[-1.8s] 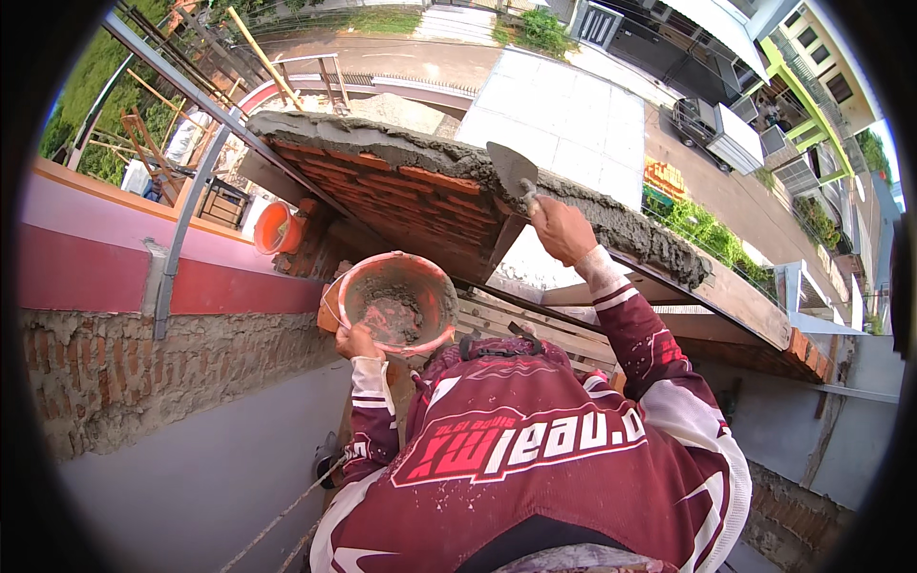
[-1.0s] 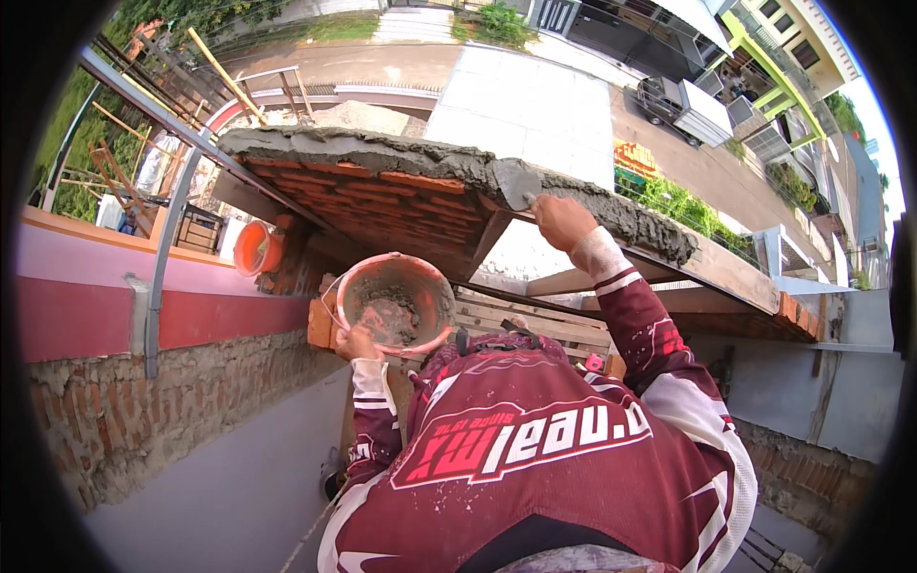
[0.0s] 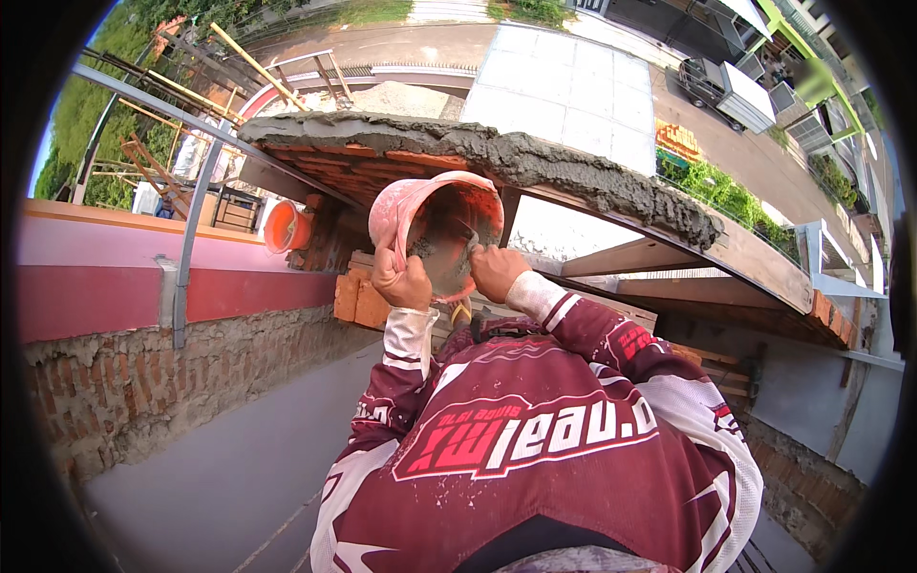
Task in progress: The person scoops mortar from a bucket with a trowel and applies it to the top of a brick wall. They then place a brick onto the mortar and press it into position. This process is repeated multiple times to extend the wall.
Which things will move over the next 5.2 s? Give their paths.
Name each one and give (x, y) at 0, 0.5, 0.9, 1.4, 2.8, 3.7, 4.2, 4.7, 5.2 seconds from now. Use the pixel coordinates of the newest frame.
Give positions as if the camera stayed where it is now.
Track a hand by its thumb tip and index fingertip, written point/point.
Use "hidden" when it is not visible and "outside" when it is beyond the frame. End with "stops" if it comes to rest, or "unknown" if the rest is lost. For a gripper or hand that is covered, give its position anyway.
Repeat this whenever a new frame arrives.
metal trowel with wooden handle: (464, 244) (491, 207) (463, 291) (642, 197) (683, 269) (502, 231) (564, 241) (506, 251) (524, 262)
pink mortar bucket: (437, 233) (414, 231) (439, 247) (394, 296) (356, 289) (366, 308) (431, 294) (456, 409) (464, 449)
left hand: (404, 257)/(399, 233) (391, 258)/(392, 254) (413, 253)/(414, 251) (368, 317)/(365, 314) (341, 301)/(340, 302) (330, 321)/(327, 323) (412, 348)/(417, 349) (444, 450)/(457, 442) (453, 400)/(458, 403)
right hand: (475, 267)/(484, 259) (529, 247)/(532, 233) (488, 292)/(495, 305) (658, 242)/(659, 221) (666, 289)/(667, 289) (507, 262)/(520, 259) (580, 253)/(589, 241) (527, 252)/(537, 245) (543, 264)/(554, 262)

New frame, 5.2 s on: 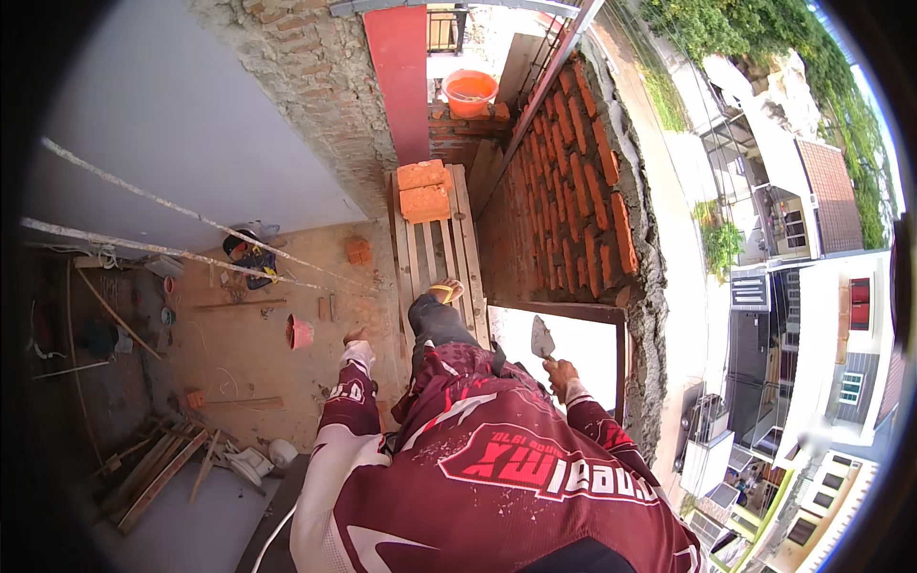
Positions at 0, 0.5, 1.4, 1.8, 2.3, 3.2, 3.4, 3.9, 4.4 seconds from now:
metal trowel with wooden handle: (543, 345) (544, 286) (400, 254) (391, 259) (395, 236) (323, 222) (324, 237) (334, 230) (345, 225)
orange clay brick: (421, 176) (421, 176) (421, 176) (432, 175) (459, 167) (618, 64) (611, 62) (615, 61) (608, 58)
left hand: (373, 320)/(372, 326) (531, 298)/(521, 310) (424, 274)/(414, 279) (416, 270)/(408, 278) (418, 255)/(409, 259) (346, 235)/(339, 245) (349, 248)/(342, 257) (359, 241)/(353, 250) (369, 237)/(363, 245)
right hand: (549, 364)/(552, 372) (536, 309)/(524, 310) (462, 218)/(461, 198) (439, 195)/(426, 169) (456, 180)/(470, 173) (611, 72)/(635, 73) (606, 70)/(629, 68) (610, 71)/(633, 64) (603, 63)/(622, 59)

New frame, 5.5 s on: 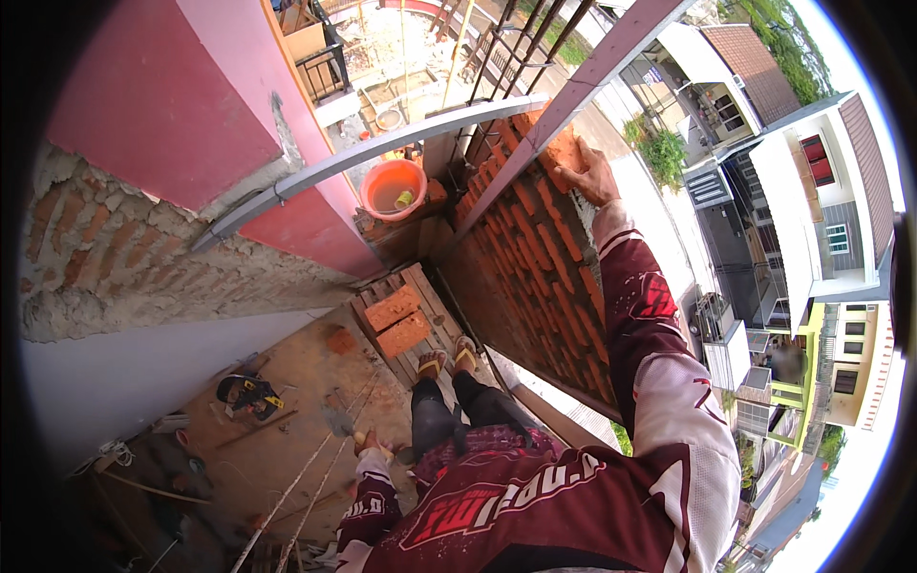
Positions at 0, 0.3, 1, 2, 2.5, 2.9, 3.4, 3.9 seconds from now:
metal trowel with wooden handle: (344, 427) (343, 427) (351, 421) (390, 440) (411, 485) (417, 492) (370, 432) (330, 417)
orange clay brick: (403, 335) (403, 335) (403, 335) (403, 335) (399, 331) (402, 331) (525, 307) (608, 231)
left hand: (368, 428)/(369, 435) (368, 429)/(369, 435) (375, 425)/(374, 433) (408, 444)/(410, 452) (432, 490)/(429, 497) (430, 496)/(429, 501) (394, 438)/(392, 445) (358, 422)/(356, 428)
right hand: (558, 168)/(581, 138) (556, 166)/(581, 141) (553, 160)/(576, 133) (467, 352)/(470, 334) (418, 345)/(403, 334) (410, 352)/(392, 335) (529, 357)/(535, 299) (597, 263)/(616, 223)

